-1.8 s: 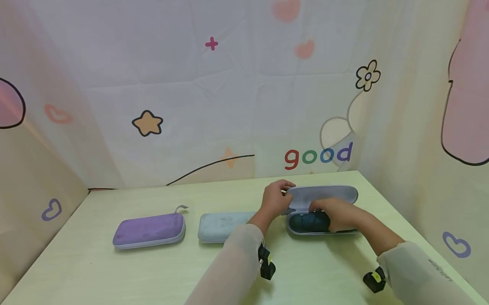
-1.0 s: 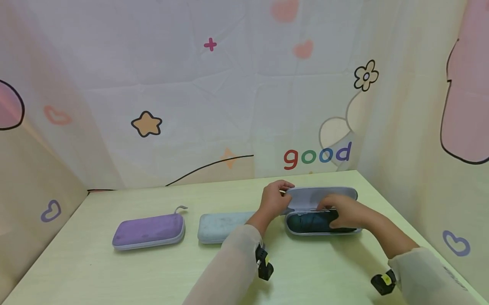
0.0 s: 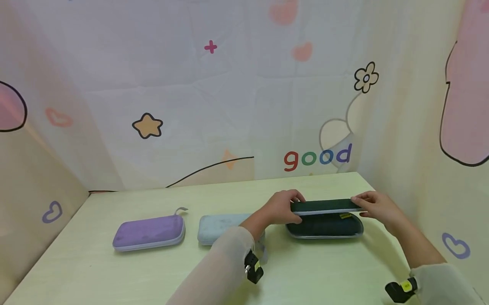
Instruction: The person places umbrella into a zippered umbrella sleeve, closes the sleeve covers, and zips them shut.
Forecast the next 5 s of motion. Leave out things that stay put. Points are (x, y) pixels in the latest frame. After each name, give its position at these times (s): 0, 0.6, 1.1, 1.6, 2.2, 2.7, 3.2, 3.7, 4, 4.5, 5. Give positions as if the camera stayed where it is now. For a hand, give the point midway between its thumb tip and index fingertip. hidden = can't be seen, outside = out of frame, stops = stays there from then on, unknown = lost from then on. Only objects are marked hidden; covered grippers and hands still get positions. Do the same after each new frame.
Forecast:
dark green zippered umbrella case: (325, 219) (326, 223) (326, 224) (326, 225) (328, 227) (327, 223) (320, 230) (311, 227) (303, 222) (298, 214) (294, 214)
left hand: (301, 207) (302, 219) (300, 214) (300, 216) (305, 218) (306, 209) (299, 207) (290, 199) (281, 186) (280, 191) (281, 194)
right hand: (347, 197) (344, 210) (345, 213) (346, 208) (344, 206) (340, 204) (329, 217) (316, 222) (308, 217) (303, 208) (300, 209)

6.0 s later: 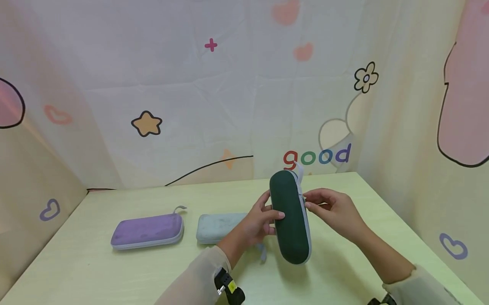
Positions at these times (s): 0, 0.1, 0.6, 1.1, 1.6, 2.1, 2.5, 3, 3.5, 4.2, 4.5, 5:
dark green zippered umbrella case: (290, 217) (290, 217) (291, 219) (288, 216) (281, 209) (276, 203) (272, 197) (270, 198) (268, 198) (267, 198) (268, 199) (271, 194)
left hand: (281, 196) (281, 196) (281, 198) (278, 194) (271, 189) (266, 185) (260, 181) (254, 182) (252, 182) (251, 183) (252, 184) (250, 175)
right hand: (303, 197) (303, 198) (305, 200) (304, 204) (301, 209) (300, 212) (300, 214) (301, 216) (301, 219) (299, 224) (299, 225) (308, 218)

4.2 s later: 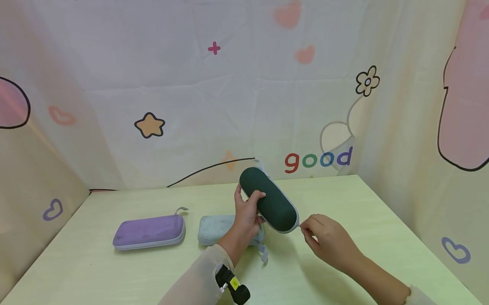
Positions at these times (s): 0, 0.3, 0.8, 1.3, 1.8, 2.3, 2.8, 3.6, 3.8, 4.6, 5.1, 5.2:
dark green zippered umbrella case: (269, 200) (269, 201) (273, 196) (278, 200) (276, 201) (274, 200) (275, 199) (281, 200) (283, 200) (293, 206) (295, 210) (294, 212)
left hand: (253, 185) (253, 186) (252, 177) (246, 174) (246, 176) (244, 177) (243, 180) (248, 188) (252, 190) (271, 200) stops
right hand: (301, 226) (300, 228) (310, 220) (322, 215) (321, 216) (314, 222) (313, 220) (309, 217) (308, 217) (319, 207) (320, 202) (319, 202)

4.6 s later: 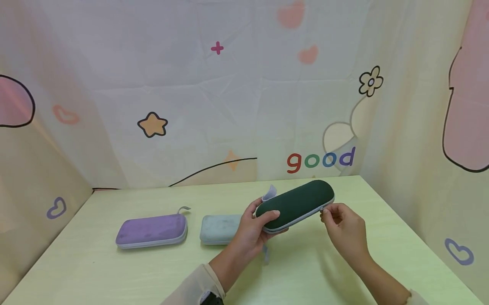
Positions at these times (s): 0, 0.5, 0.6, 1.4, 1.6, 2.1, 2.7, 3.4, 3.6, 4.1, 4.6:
dark green zippered umbrella case: (295, 206) (297, 210) (296, 212) (295, 233) (294, 236) (291, 239) (282, 227) (269, 210) (264, 205) (259, 201) (264, 200)
left hand: (273, 200) (275, 203) (273, 201) (280, 205) (279, 201) (277, 198) (265, 191) (249, 182) (244, 181) (238, 182) (238, 181)
right hand: (321, 207) (322, 202) (321, 203) (308, 205) (305, 205) (302, 209) (300, 213) (302, 217) (303, 218) (301, 219) (308, 215)

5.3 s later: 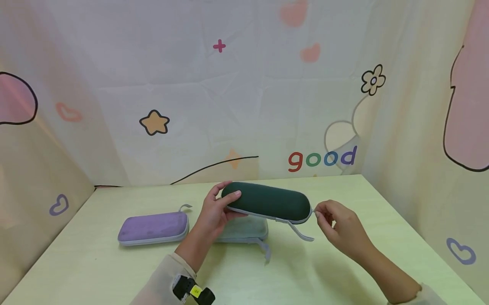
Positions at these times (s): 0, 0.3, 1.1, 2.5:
dark green zippered umbrella case: (267, 202) (266, 199) (273, 199) (307, 222)
left hand: (239, 185) (239, 184) (246, 188) (283, 204)
right hand: (314, 211) (313, 211) (306, 218) (327, 214)

